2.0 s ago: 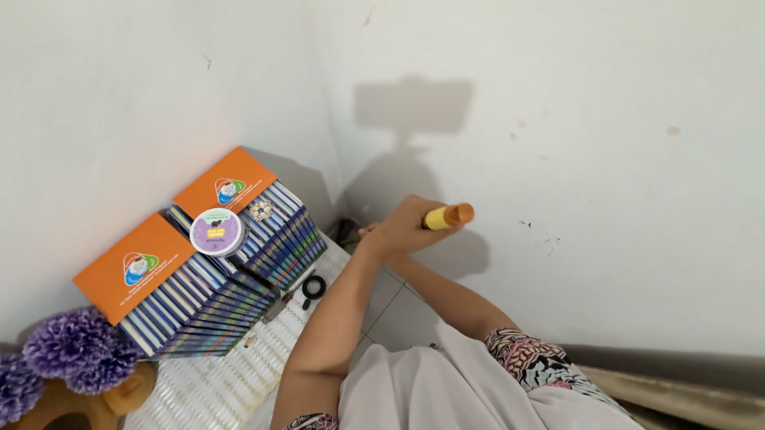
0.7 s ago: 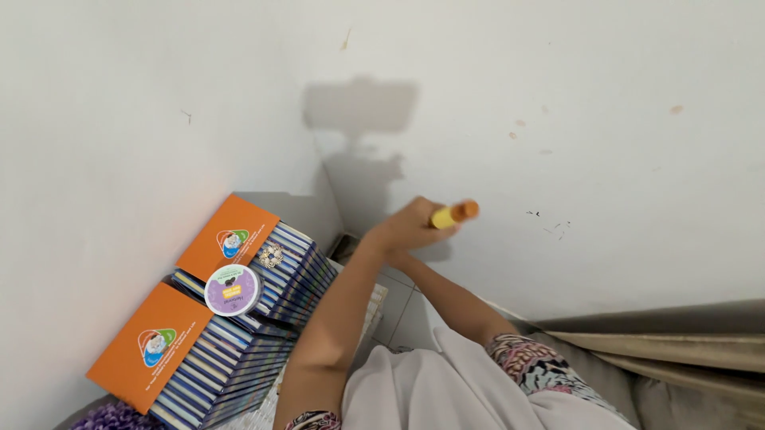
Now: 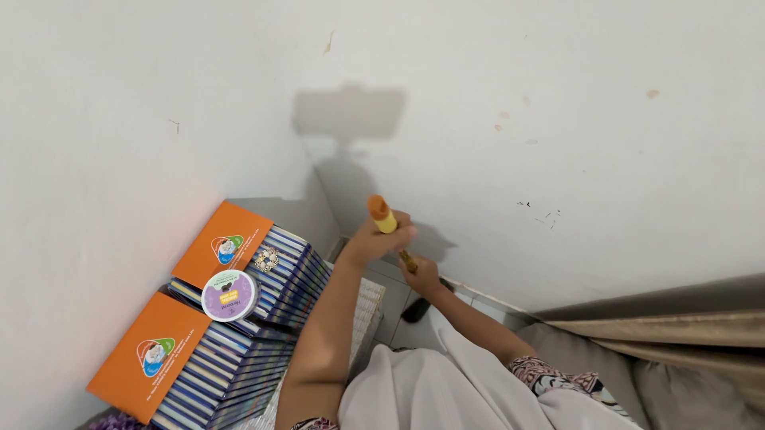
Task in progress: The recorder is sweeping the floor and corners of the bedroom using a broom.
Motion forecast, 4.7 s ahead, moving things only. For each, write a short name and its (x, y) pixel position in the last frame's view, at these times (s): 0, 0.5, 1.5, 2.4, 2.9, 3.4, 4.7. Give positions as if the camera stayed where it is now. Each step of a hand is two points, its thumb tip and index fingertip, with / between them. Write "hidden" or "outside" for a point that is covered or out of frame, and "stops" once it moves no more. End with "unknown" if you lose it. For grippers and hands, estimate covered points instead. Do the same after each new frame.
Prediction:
broom with yellow handle and dark bristles: (406, 258) (398, 247) (521, 341) (559, 414) (601, 403) (616, 386) (592, 379)
left hand: (414, 233)/(394, 242) (443, 245)/(427, 250) (600, 383)/(565, 353) outside outside/(690, 425) (719, 422)/(700, 399) outside/(645, 427)
right hand: (400, 261)/(407, 266) (397, 232)/(385, 226) (510, 330)/(518, 337) (526, 385)/(521, 393) (559, 376)/(552, 388) (575, 370)/(564, 377) (551, 333)/(565, 333)

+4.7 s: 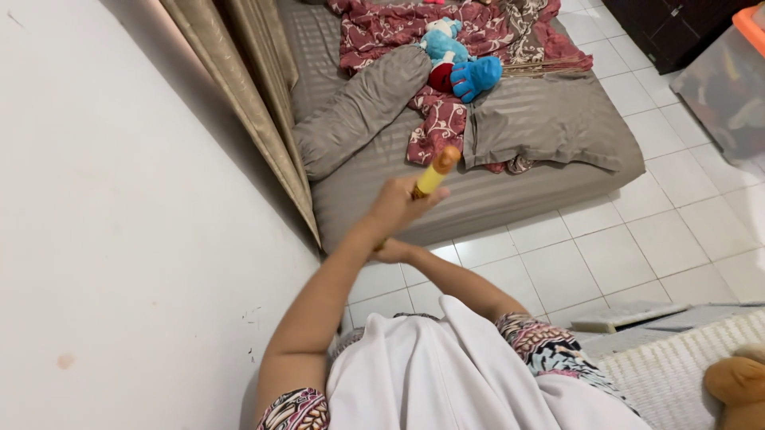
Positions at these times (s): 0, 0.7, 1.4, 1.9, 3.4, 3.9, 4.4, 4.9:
broom with yellow handle and dark bristles: (394, 225) (415, 216) (445, 229) (470, 207) (560, 189) (546, 251) (564, 236) (525, 261)
left hand: (442, 189)/(426, 194) (389, 189)/(389, 196) (486, 201)/(474, 205) (467, 179)/(460, 188) (620, 129)/(611, 134) (633, 224)/(614, 222) (600, 234)/(594, 220) (627, 224)/(607, 223)
right hand: (362, 257)/(354, 247) (412, 229)/(415, 227) (424, 241)/(422, 233) (458, 219)/(463, 216) (534, 202)/(540, 201) (525, 256)/(531, 254) (559, 235)/(568, 232) (490, 272)/(496, 269)

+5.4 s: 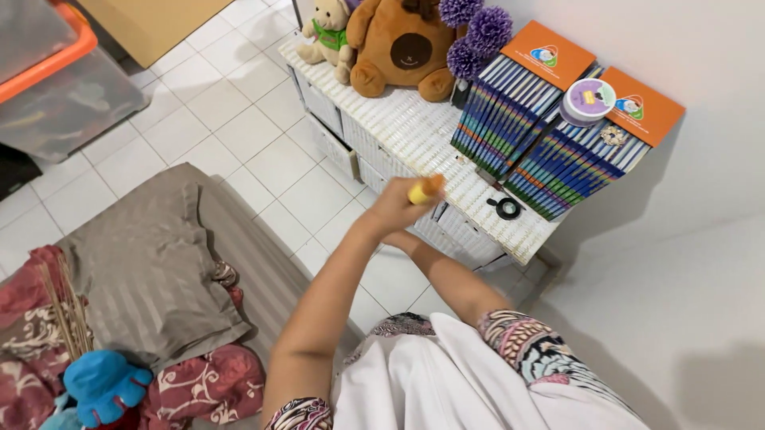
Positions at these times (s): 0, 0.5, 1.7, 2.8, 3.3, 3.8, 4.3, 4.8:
broom with yellow handle and dark bristles: (400, 213) (362, 210) (296, 251) (260, 221) (332, 192) (318, 156) (270, 189) (272, 163)
left hand: (440, 199)/(435, 196) (330, 139)/(328, 161) (243, 187)/(240, 204) (235, 183)/(230, 201) (309, 126)/(309, 141) (328, 112)/(323, 131) (202, 103)/(211, 127) (264, 114)/(265, 133)
right hand: (362, 223)/(355, 213) (356, 226)/(360, 224) (309, 284)/(311, 282) (262, 231)/(263, 227) (329, 206)/(327, 203) (304, 163)/(306, 168) (282, 229)/(287, 227) (267, 197)/(261, 194)

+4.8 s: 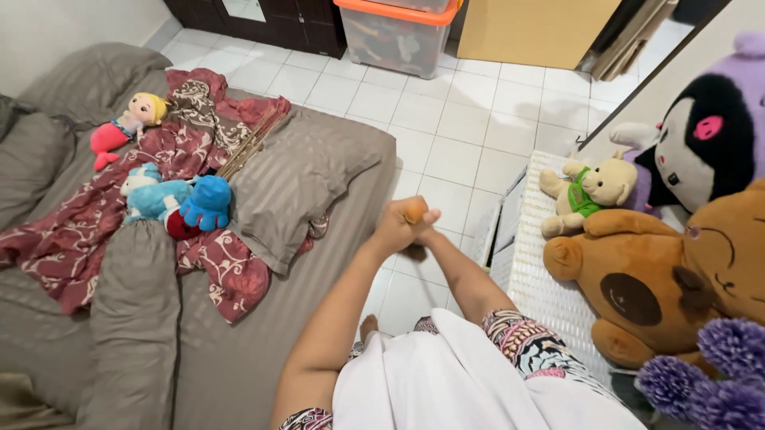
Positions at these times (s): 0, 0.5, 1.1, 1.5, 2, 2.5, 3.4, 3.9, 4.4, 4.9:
broom with yellow handle and dark bristles: (414, 227) (402, 178) (453, 201) (467, 176) (410, 144) (419, 137) (442, 85) (480, 117) (412, 134) (417, 150)
left hand: (436, 212)/(420, 222) (427, 121)/(420, 116) (497, 155)/(479, 162) (495, 164)/(479, 167) (456, 35)/(445, 50) (455, 69)/(445, 81) outside (512, 78)/(496, 88) (448, 20)/(439, 39) (453, 72)/(439, 88)
right hand: (391, 230)/(391, 224) (389, 189)/(393, 187) (439, 201)/(446, 201) (456, 175)/(454, 175) (387, 185)/(398, 194) (402, 158)/(404, 158) (419, 117)/(421, 124) (461, 133)/(466, 128) (391, 176)/(392, 179) (399, 175)/(395, 175)

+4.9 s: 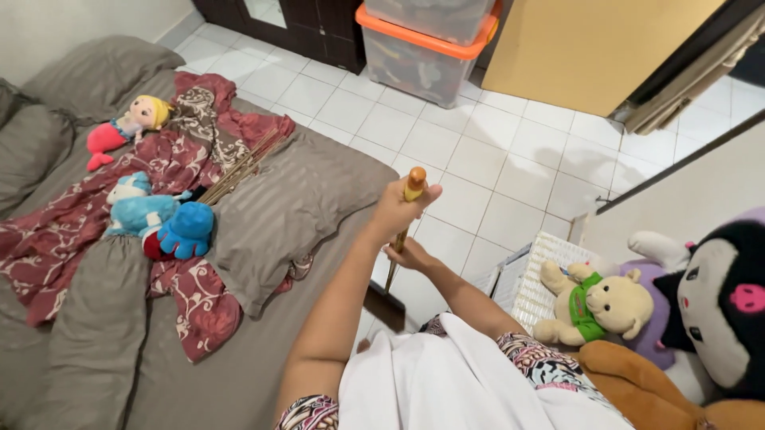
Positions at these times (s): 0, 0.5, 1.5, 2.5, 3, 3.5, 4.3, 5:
broom with yellow handle and dark bristles: (399, 242) (432, 199) (433, 154) (448, 84) (497, 77) (497, 63) (549, 110) (580, 131)
left hand: (439, 189)/(423, 201) (466, 167)/(447, 174) (473, 93)/(459, 104) (493, 8)/(479, 13) (516, 36)/(510, 33) outside (580, 89)/(579, 91) (654, 78)/(635, 84)
right hand: (384, 250)/(380, 247) (424, 203)/(423, 194) (423, 171)/(421, 169) (430, 104)/(432, 113) (480, 91)/(485, 88) (475, 96)/(476, 100) (536, 132)/(540, 131) (574, 149)/(579, 149)

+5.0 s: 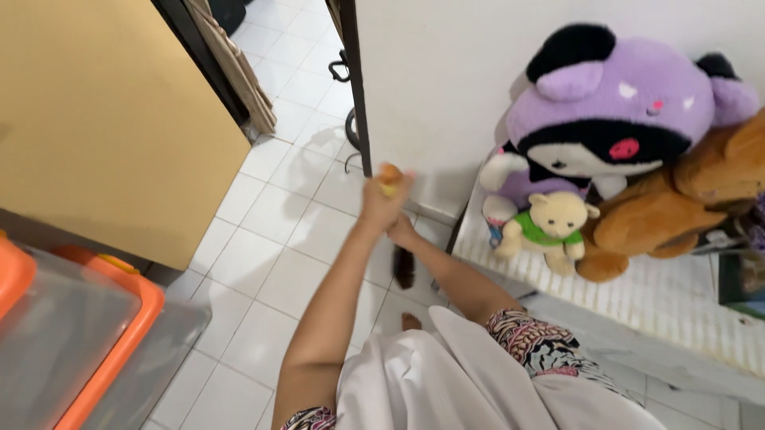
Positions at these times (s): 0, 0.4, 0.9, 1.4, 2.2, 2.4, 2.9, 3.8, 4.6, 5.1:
broom with yellow handle and dark bristles: (397, 227) (389, 187) (418, 150) (418, 155) (406, 143) (408, 152) (383, 134) (336, 234) (282, 276) (242, 307)
left hand: (411, 175)/(403, 189) (466, 161)/(463, 154) (427, 85)/(417, 107) (474, 121)/(471, 119) (406, 70)/(399, 92) (431, 91)/(427, 100) (417, 94)/(405, 93) (347, 204)/(343, 229) (238, 234)/(244, 252) (146, 303)/(178, 324)
right hand: (381, 221)/(379, 216) (370, 192)/(370, 187) (410, 163)/(412, 162) (400, 166)/(397, 165) (398, 160)/(396, 161) (384, 156)/(384, 151) (353, 170)/(363, 172) (317, 233)/(319, 237) (294, 300)/(302, 287) (259, 331)/(269, 310)

